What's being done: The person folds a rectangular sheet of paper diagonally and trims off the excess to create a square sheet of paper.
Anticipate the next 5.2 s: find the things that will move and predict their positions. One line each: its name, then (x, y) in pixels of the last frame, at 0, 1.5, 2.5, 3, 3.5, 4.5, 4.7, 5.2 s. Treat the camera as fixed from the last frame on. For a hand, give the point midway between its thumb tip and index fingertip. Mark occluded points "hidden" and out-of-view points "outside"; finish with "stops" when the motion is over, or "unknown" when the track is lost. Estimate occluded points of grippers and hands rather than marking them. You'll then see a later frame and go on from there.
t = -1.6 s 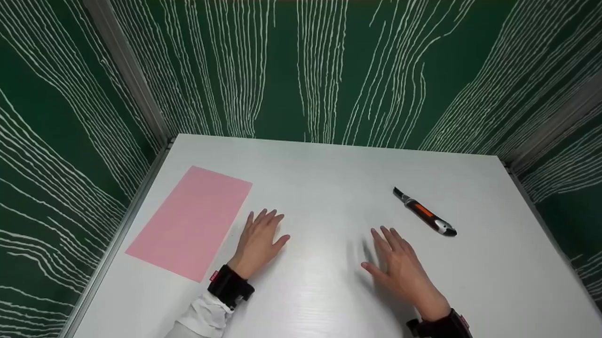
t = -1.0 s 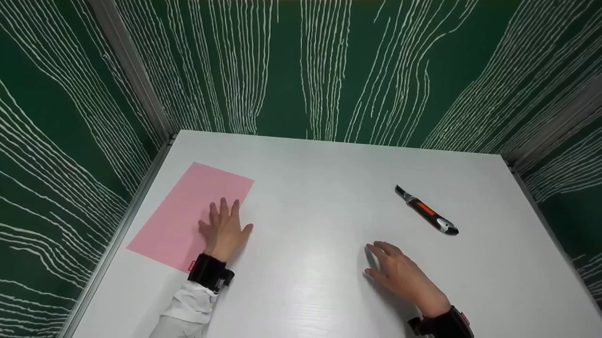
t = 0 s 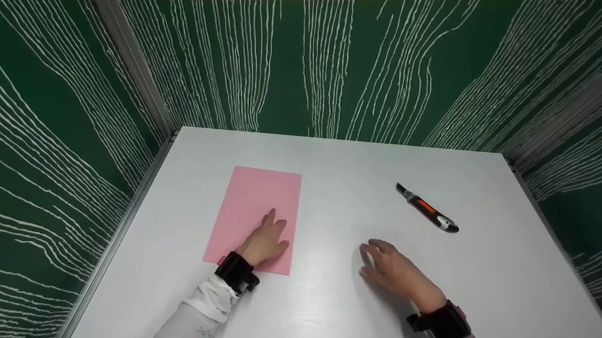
pink sheet of paper: (259, 217) (327, 221) (326, 219) (327, 215) (325, 211) stops
left hand: (297, 230) (314, 257) (328, 240) (325, 236) (329, 227) (323, 233) (322, 231) (318, 226)
right hand: (374, 254) (360, 256) (371, 248) (383, 242) (393, 235) (401, 237) (406, 237) (408, 239)

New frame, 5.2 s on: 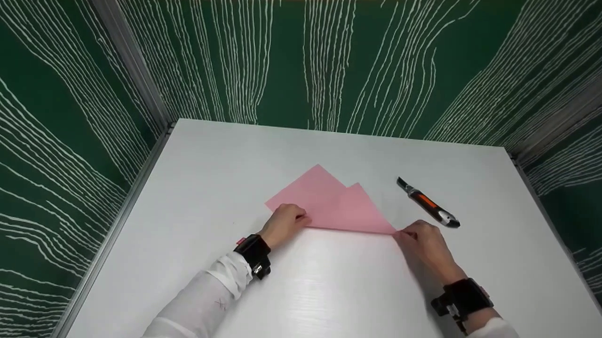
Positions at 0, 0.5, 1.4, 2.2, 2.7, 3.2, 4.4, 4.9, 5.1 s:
right hand: (409, 234) (410, 234) (392, 217) (378, 230) (371, 234) (370, 235) (365, 238) stops

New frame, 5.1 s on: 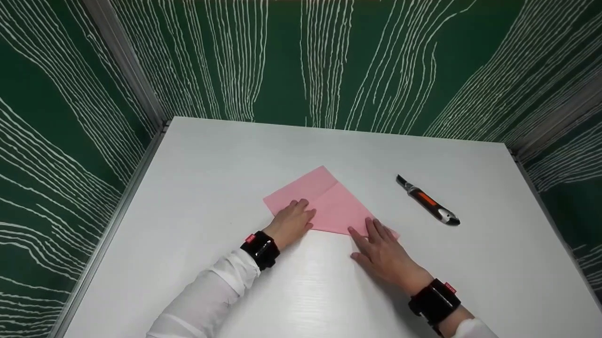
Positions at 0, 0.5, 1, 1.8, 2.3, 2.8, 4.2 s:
right hand: (364, 240) (367, 242) (366, 246) (398, 229) (406, 233) (405, 240) (408, 251)

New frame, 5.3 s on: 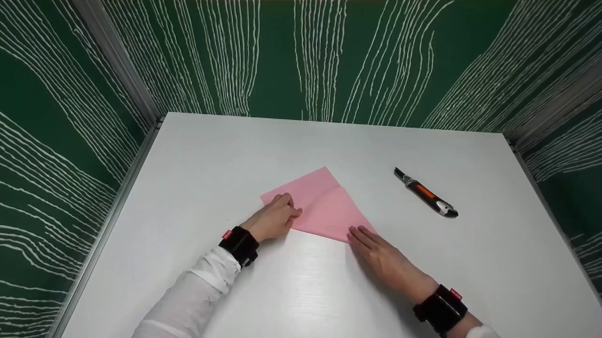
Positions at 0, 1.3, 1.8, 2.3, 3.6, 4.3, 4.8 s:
pink sheet of paper: (324, 207) (323, 207) (322, 202) (319, 193) stops
left hand: (309, 215) (321, 220) (323, 215) (323, 207) stops
right hand: (372, 240) (383, 238) (385, 233) (388, 222) (399, 226) (409, 226) (415, 214)

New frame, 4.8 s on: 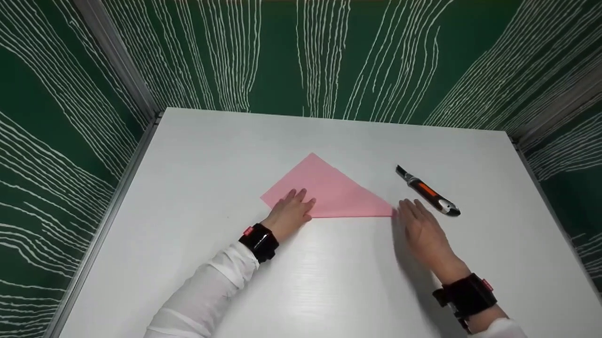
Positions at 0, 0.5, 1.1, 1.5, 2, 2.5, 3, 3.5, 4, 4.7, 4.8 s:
right hand: (418, 212) (411, 215) (412, 214) (410, 211) (409, 216) (409, 228) (410, 232) stops

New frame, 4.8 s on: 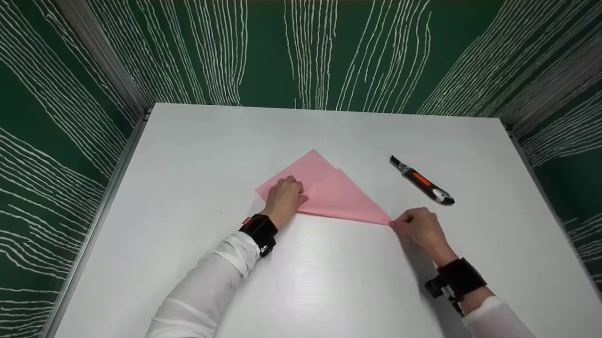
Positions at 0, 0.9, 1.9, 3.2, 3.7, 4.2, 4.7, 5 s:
left hand: (317, 195) (311, 200) (311, 202) (310, 201) (308, 202) (327, 201) (334, 203) (334, 202)
right hand: (405, 224) (406, 223) (407, 223) (385, 221) (382, 224) (381, 228) (374, 231) (374, 230)

